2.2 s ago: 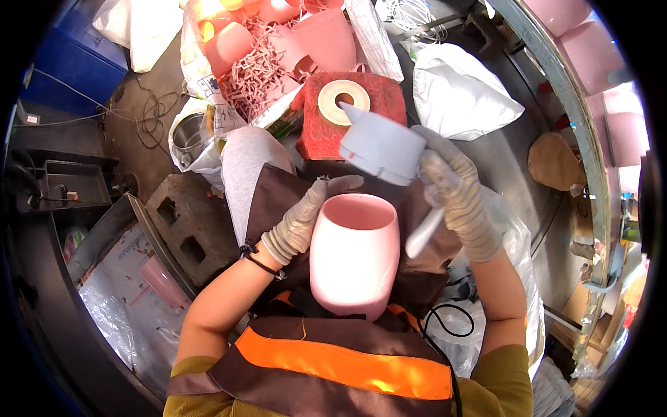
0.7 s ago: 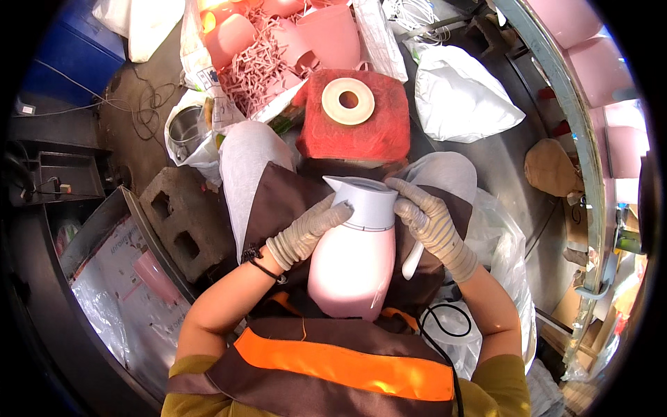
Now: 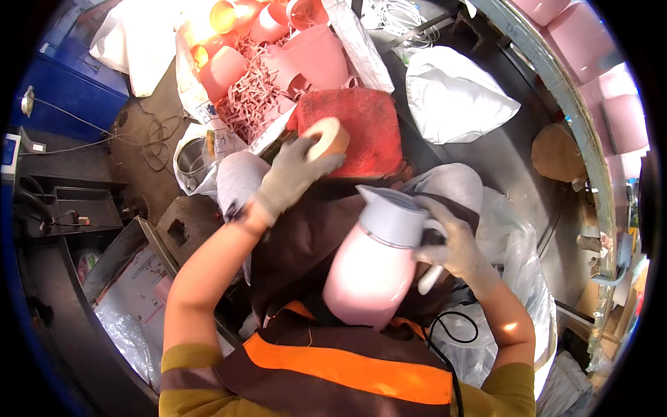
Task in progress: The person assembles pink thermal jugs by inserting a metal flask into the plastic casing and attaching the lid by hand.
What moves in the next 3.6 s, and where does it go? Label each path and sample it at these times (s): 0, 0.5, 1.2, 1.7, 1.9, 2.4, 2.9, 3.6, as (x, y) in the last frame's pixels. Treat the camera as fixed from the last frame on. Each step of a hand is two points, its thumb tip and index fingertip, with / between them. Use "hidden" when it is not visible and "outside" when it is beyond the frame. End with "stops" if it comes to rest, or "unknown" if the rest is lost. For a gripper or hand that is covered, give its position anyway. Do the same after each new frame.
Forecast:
pink jug casing: (369, 278) (381, 294) (348, 121) (345, 125) (352, 130) (361, 137) (351, 135) hidden
grey jug top with spout and handle: (394, 216) (450, 262) (391, 93) (362, 88) (359, 87) (385, 108) (367, 103) hidden
cream-colored ring-shaped roll: (325, 140) (340, 232) (325, 78) (255, 24) outside (366, 59) (372, 34) (330, 106)
left hand: (341, 163)/(328, 147) (346, 226)/(353, 229) (328, 70)/(341, 76) (249, 27)/(260, 29) outside (384, 102)/(358, 50) (398, 55)/(360, 9) (347, 131)/(327, 107)
right hand: (416, 258)/(419, 203) (437, 317)/(482, 256) (398, 147)/(428, 90) (383, 138)/(411, 67) (399, 133)/(423, 92) (393, 127)/(410, 109) (389, 124)/(400, 105) unknown

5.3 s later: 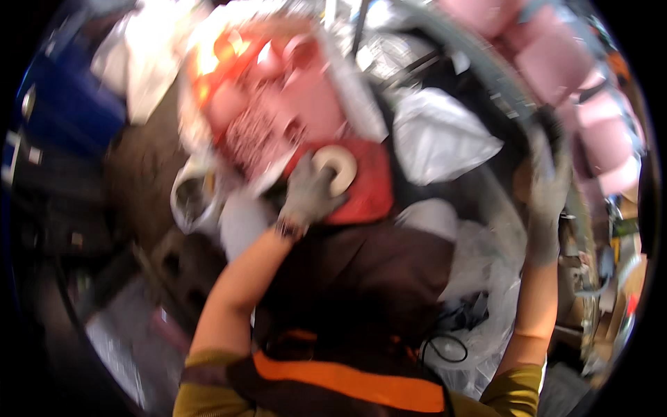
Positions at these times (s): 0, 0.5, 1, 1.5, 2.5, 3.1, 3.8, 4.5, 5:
left hand: (347, 191)/(334, 163) (279, 309)/(279, 300) (248, 340)/(252, 339) (214, 310)/(205, 305) (340, 243)/(335, 232) (340, 253)/(335, 244) (342, 253)/(333, 246) (346, 254)/(351, 244) (175, 326)/(167, 321)
right hand: (535, 141)/(546, 122) (314, 333)/(311, 322) (303, 321)/(297, 314) outside/(234, 409) (442, 301)/(445, 295) (438, 275)/(437, 275) (444, 286)/(440, 287) (406, 294)/(408, 289) (481, 239)/(479, 241)

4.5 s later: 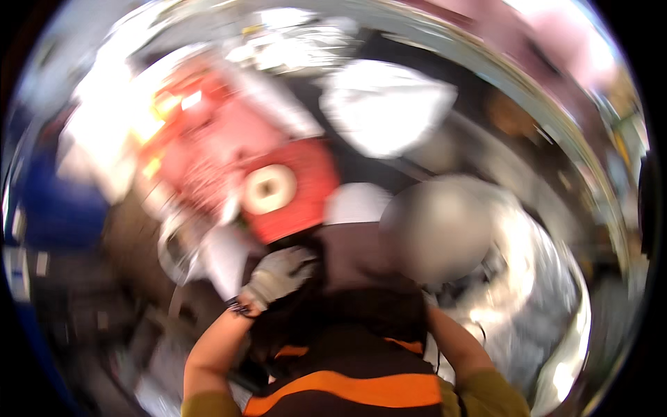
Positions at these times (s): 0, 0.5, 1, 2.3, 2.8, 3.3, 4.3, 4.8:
pink jug casing: hidden (197, 374) (181, 364) (289, 359) (243, 340) (285, 308) (289, 354) (257, 385)
pink plastic sprue: hidden hidden hidden (311, 281) (274, 303) (300, 279) hidden hidden
left hand: (309, 270)/(312, 258) (208, 379)/(201, 376) (174, 361)/(173, 366) (308, 306)/(295, 302) (213, 292)/(257, 280) (283, 300)/(286, 291) (348, 293)/(337, 288) (282, 344)/(273, 334)
right hand: (407, 279)/(408, 273) (465, 193)/(464, 196) (287, 210)/(289, 195) (318, 299)/(302, 263) (311, 335)/(310, 316) (323, 288)/(321, 261) (349, 328)/(338, 318) (299, 346)/(278, 336)

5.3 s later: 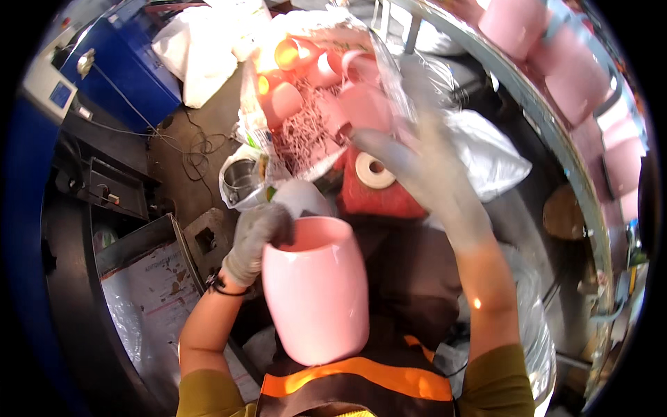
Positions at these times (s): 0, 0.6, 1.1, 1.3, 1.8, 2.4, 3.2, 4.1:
pink jug casing: (316, 292) (381, 282) (385, 282) (380, 293) (382, 298) (382, 304) (375, 298) (371, 304)
grey jug top with spout and handle: hidden hidden hidden hidden (477, 321) (423, 235) (406, 238) (387, 247)
left hand: (270, 218)/(276, 243) (379, 236)/(364, 241) (390, 214)/(377, 232) (385, 255)/(388, 248) (385, 246)/(395, 235) (378, 210)/(411, 226) (367, 206)/(407, 228) (376, 251)/(393, 239)
right hand: (381, 154)/(393, 100) (452, 287)/(453, 281) (424, 341)/(424, 334) (445, 331)/(442, 328) (455, 328)/(460, 323) (464, 253)/(453, 238) (436, 243)/(427, 228) (416, 253)/(411, 234)

